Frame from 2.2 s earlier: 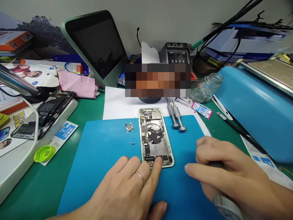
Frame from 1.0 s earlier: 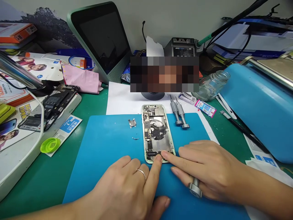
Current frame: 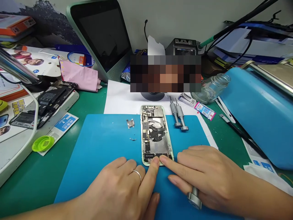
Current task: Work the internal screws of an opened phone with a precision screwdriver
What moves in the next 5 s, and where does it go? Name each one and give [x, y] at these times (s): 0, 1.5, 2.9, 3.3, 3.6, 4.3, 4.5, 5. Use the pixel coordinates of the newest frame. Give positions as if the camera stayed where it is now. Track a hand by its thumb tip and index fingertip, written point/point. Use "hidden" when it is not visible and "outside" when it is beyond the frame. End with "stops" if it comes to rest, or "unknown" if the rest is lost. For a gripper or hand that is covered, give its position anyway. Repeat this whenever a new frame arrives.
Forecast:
left hand: [156, 186]/[160, 161] [157, 185]/[160, 160] [167, 200]/[161, 161] [166, 195]/[161, 160] [164, 194]/[161, 159] stops
right hand: [172, 173]/[160, 160] [170, 172]/[159, 157] [175, 172]/[167, 167] [174, 172]/[163, 162] [173, 172]/[161, 161] stops

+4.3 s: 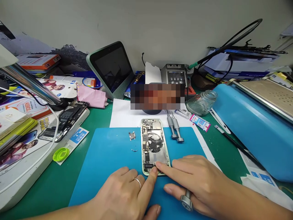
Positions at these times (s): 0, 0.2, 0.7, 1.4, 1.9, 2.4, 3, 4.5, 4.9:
left hand: [160, 201]/[158, 170] [160, 201]/[158, 170] [161, 200]/[158, 171] [159, 200]/[159, 168] [159, 200]/[159, 169] [159, 201]/[157, 168] [160, 201]/[154, 165] [157, 198]/[156, 166] [157, 199]/[156, 167]
right hand: [169, 184]/[157, 167] [168, 182]/[158, 169] [168, 182]/[158, 169] [168, 180]/[159, 168] [168, 179]/[159, 168] [168, 178]/[159, 165] [169, 179]/[159, 165] [169, 181]/[159, 171] [170, 175]/[161, 167]

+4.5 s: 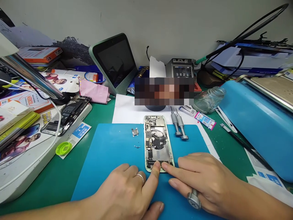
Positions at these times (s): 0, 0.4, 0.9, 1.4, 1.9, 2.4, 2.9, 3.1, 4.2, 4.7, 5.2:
gray precision screwdriver: [194, 196] [194, 192] [197, 202] [209, 212] [202, 208] [210, 215] [209, 214] [208, 213] [204, 209] [207, 209] [206, 209]
left hand: [160, 195]/[160, 163] [160, 196]/[159, 164] [160, 197]/[159, 165] [162, 197]/[161, 164] [161, 198]/[158, 163] [160, 199]/[156, 166] [161, 199]/[157, 167] [160, 198]/[157, 166] [161, 196]/[155, 171] [163, 198]/[155, 172] [163, 200]/[160, 172]
right hand: [173, 178]/[163, 168] [174, 173]/[165, 164] [172, 183]/[162, 169] [179, 189]/[169, 173] [176, 188]/[177, 185] [179, 191]/[180, 189] [177, 188]/[174, 185] [177, 188]/[175, 185] [176, 186]/[173, 183] [178, 185]/[172, 181] [177, 186]/[177, 184]

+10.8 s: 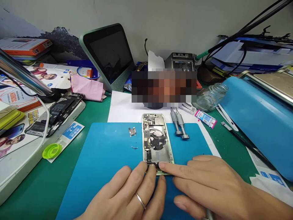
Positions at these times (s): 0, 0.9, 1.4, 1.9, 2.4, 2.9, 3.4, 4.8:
gray precision screwdriver: [209, 215] [211, 216] [210, 214] [208, 210] [209, 202] [194, 185] [212, 185] [210, 171]
left hand: [160, 201]/[162, 177] [167, 205]/[162, 175] [166, 206]/[161, 175] [166, 205]/[162, 178] [160, 190]/[163, 179] [158, 190]/[161, 179] [158, 189]/[161, 179] [169, 211]/[159, 179]
right hand: [177, 195]/[169, 183] [178, 195]/[172, 185] [178, 194]/[176, 188] [180, 190]/[175, 185] [184, 189]/[171, 180] [190, 200]/[175, 171] [190, 177]/[209, 189] [187, 153]/[212, 179]

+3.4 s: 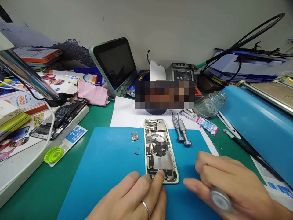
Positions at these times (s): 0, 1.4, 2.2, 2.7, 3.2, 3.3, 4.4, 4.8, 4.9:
gray precision screwdriver: [217, 194] [213, 180] [192, 161] [190, 167] [205, 181] [203, 181] [197, 170] [190, 160] [188, 159]
left hand: [161, 199]/[164, 189] outside/[162, 189] outside/[161, 190] outside/[162, 189] outside/[163, 190] outside/[163, 189] [125, 151]/[131, 154] [121, 136]/[128, 129] [124, 136]/[130, 129]
right hand: [194, 185]/[213, 200] [189, 161]/[216, 188] [224, 217]/[199, 173] [216, 201]/[198, 178] [181, 169]/[209, 187] [181, 168]/[209, 187] [180, 161]/[204, 176] [177, 154]/[198, 168] [175, 152]/[194, 165]

